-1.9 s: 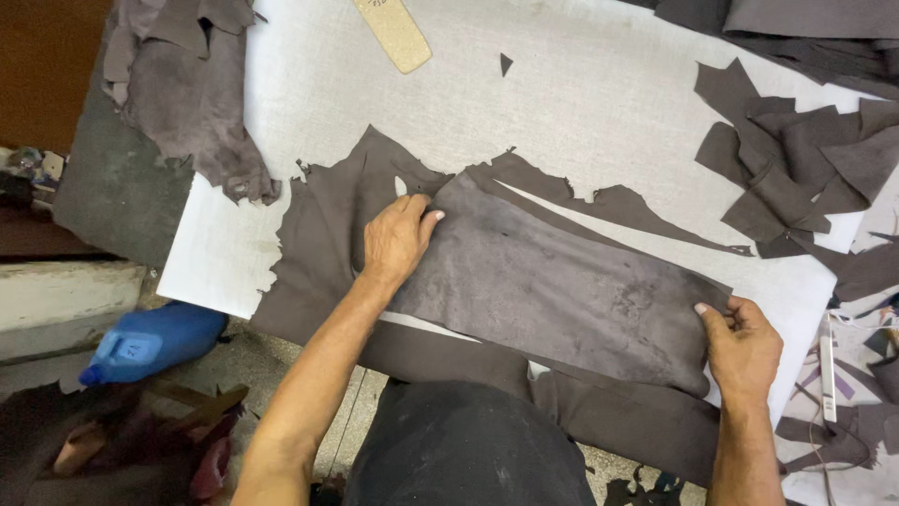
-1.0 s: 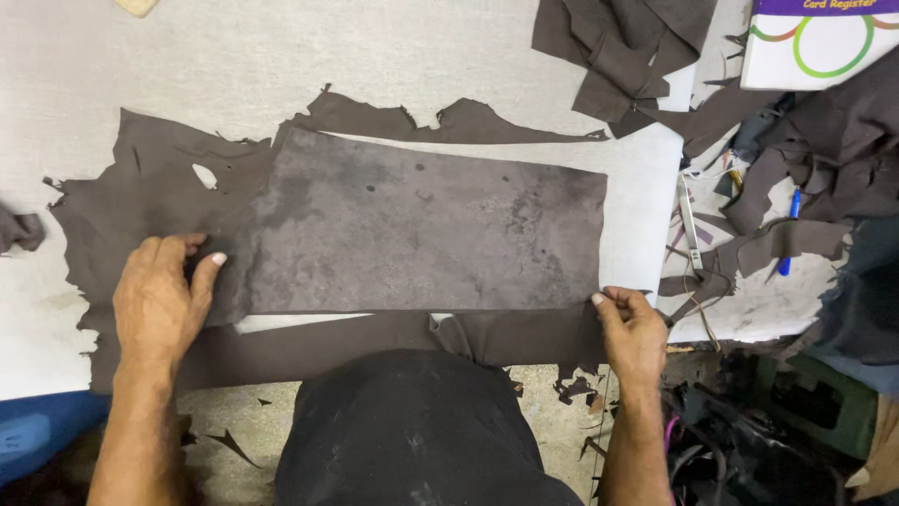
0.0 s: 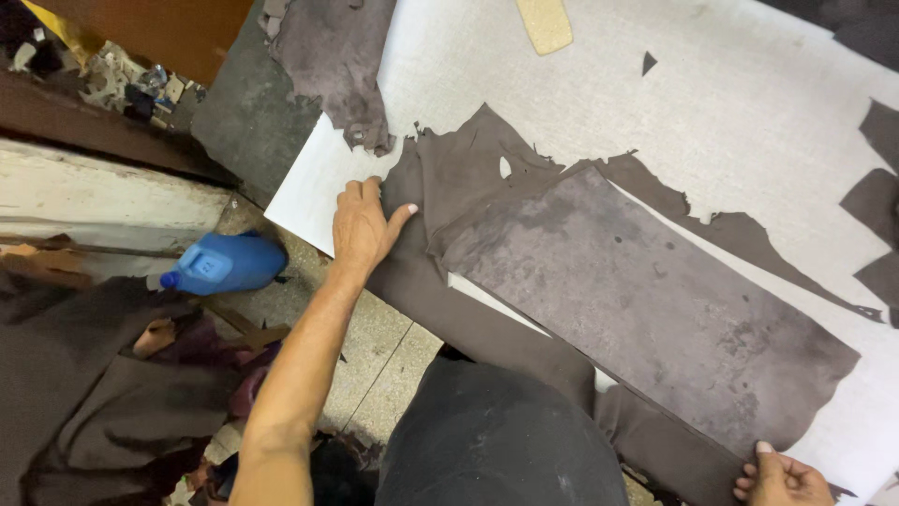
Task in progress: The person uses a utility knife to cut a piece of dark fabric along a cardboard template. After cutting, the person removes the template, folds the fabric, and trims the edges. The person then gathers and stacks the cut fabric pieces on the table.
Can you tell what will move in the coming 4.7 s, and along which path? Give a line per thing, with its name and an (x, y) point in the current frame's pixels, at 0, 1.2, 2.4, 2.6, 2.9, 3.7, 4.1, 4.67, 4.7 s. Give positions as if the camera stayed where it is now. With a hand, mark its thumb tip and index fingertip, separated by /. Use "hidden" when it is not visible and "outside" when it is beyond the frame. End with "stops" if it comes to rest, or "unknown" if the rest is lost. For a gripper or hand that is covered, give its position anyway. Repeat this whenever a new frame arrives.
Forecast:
dark grey cut fabric panel: (649, 309) (648, 304) (648, 302) (648, 302) (648, 302) (625, 296) (620, 304) stops
large ragged dark fabric offcut: (449, 312) (600, 427) stops
left hand: (412, 214)/(384, 192) (474, 231)/(456, 231) (534, 297)/(530, 255) (583, 324)/(590, 272) (591, 324)/(600, 267) (567, 189)/(567, 172) (570, 193)/(569, 180) (563, 178)/(560, 173) (563, 179)/(560, 174)
right hand: (762, 436)/(757, 460) (754, 440)/(754, 462) (815, 457)/(842, 455) (670, 410)/(722, 380) (680, 356)/(731, 318) (665, 371)/(715, 339) (582, 340)/(617, 296) (528, 302)/(557, 253) (528, 301)/(558, 252)

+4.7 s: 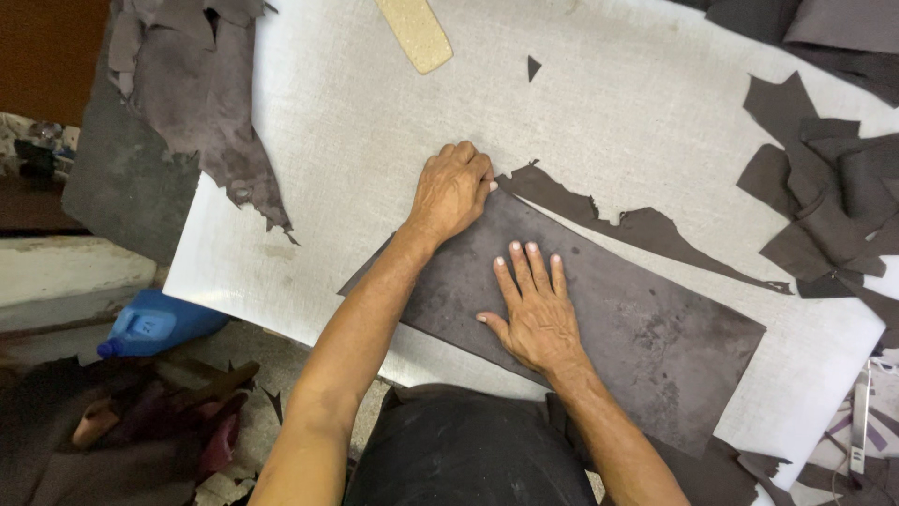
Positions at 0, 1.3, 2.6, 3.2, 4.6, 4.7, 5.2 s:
dark grey cut fabric panel: (559, 313) (556, 321) (545, 294) (564, 287) (567, 312) (570, 309) (551, 325)
left hand: (491, 183)/(487, 179) (361, 287)/(348, 294) (481, 307)/(459, 249) (580, 331)/(578, 262) (558, 340)/(572, 273) (557, 339)/(571, 276) (494, 330)/(506, 265)
right hand: (478, 316)/(500, 259) (479, 359)/(483, 351) (669, 338)/(742, 311) (723, 421)/(732, 435) (730, 441)/(746, 445) (715, 426)/(746, 424) (648, 396)/(707, 373)

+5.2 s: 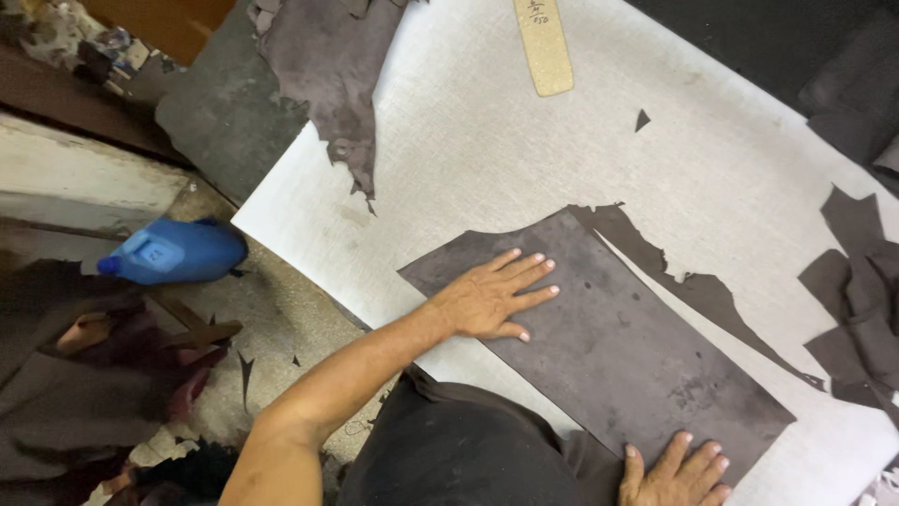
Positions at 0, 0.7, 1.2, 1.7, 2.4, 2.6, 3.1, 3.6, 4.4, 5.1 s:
dark grey cut fabric panel: (604, 337) (604, 337) (604, 337) (601, 356) (600, 349) (601, 347) (572, 324) stops
left hand: (527, 341)/(557, 286) (546, 380)/(591, 330) (551, 221)/(553, 171) (457, 337)/(464, 332) (466, 329)/(466, 330) (470, 334)/(467, 328) (512, 339)/(500, 282) (524, 351)/(504, 285) (498, 329)/(482, 282) (499, 306)/(488, 263)
right hand: (629, 449)/(687, 440) (627, 452)/(684, 438) (635, 456)/(692, 441) (559, 401)/(562, 391) (528, 380)/(534, 379) (528, 380)/(535, 376) (498, 324)/(507, 274) (550, 260)/(576, 211) (486, 316)/(495, 270) (487, 313)/(494, 268)

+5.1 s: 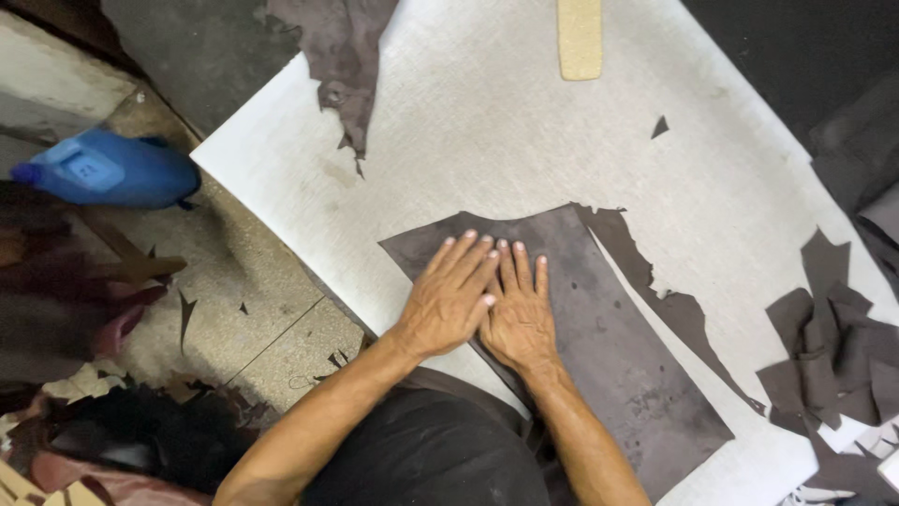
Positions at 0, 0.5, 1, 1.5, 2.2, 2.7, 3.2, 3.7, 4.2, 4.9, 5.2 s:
dark grey cut fabric panel: (569, 330) (569, 330) (569, 330) (568, 331) (545, 332) (547, 335) (565, 343) stops
long narrow dark fabric strip: (677, 315) (677, 315) (683, 309) (682, 322) (682, 322) (682, 322) (682, 322) (682, 322) (682, 322) (682, 322) (703, 329)
left hand: (492, 298)/(487, 248) (538, 323)/(517, 251) (542, 320)/(524, 250) (581, 325)/(561, 251) (578, 334)/(567, 261) (580, 333)/(567, 259) (580, 327)/(565, 257) (583, 331)/(562, 255) (583, 331)/(561, 253) (571, 322)/(559, 253) (581, 333)/(561, 256)
right hand: (474, 300)/(489, 253) (516, 285)/(542, 233) (607, 216)/(633, 186) (574, 229)/(584, 224) (567, 223)/(582, 232) (584, 210)/(601, 222) (586, 279)/(596, 259) (574, 232)/(585, 235) (576, 216)/(587, 225) (543, 297)/(566, 244) (640, 250)/(652, 235)

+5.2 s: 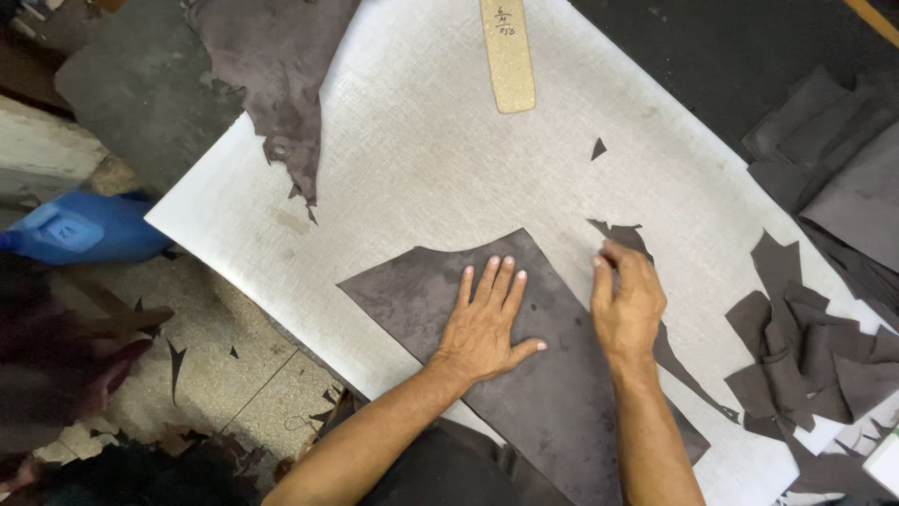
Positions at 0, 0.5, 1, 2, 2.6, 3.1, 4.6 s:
dark grey cut fabric panel: (527, 354) (530, 353) (527, 371) (527, 371) (527, 371) (534, 377) (535, 423)
long narrow dark fabric strip: (660, 330) (636, 331) stops
left hand: (545, 347)/(518, 273) (544, 343)/(517, 268) (538, 335)/(512, 268) (530, 346)/(515, 282) (479, 323)/(475, 272) (369, 283)/(350, 275) (480, 385)/(492, 340)
right hand: (588, 261)/(600, 245) (540, 250)/(549, 255) (537, 342)/(572, 309) (605, 420)/(672, 409) (654, 478)/(696, 469) (639, 477)/(661, 487) (551, 429)/(593, 397)

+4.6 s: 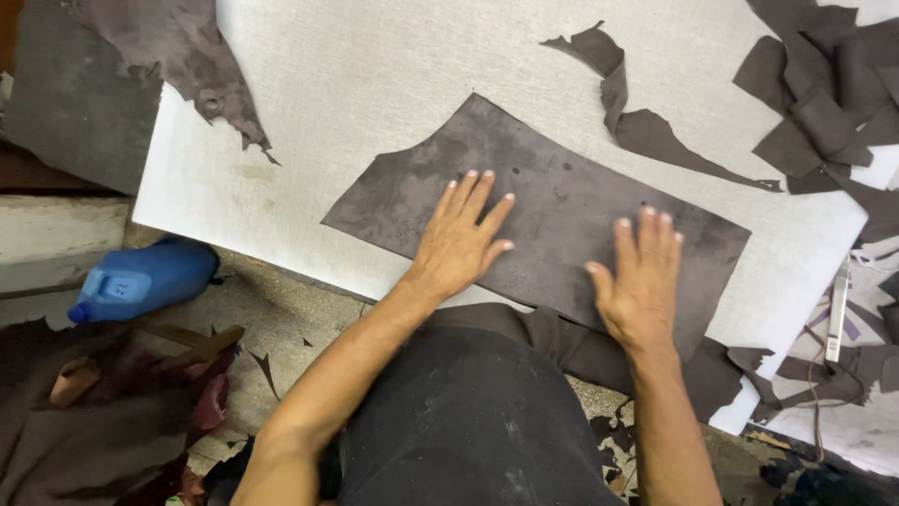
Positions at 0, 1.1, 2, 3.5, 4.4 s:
left hand: (503, 244)/(500, 197) (449, 253)/(442, 235) (534, 239)/(546, 170) (512, 255)/(510, 199) (533, 219)/(528, 158)
right hand: (591, 267)/(626, 222) (533, 274)/(554, 221) (509, 286)/(530, 237) (532, 279)/(551, 225) (563, 265)/(593, 213)

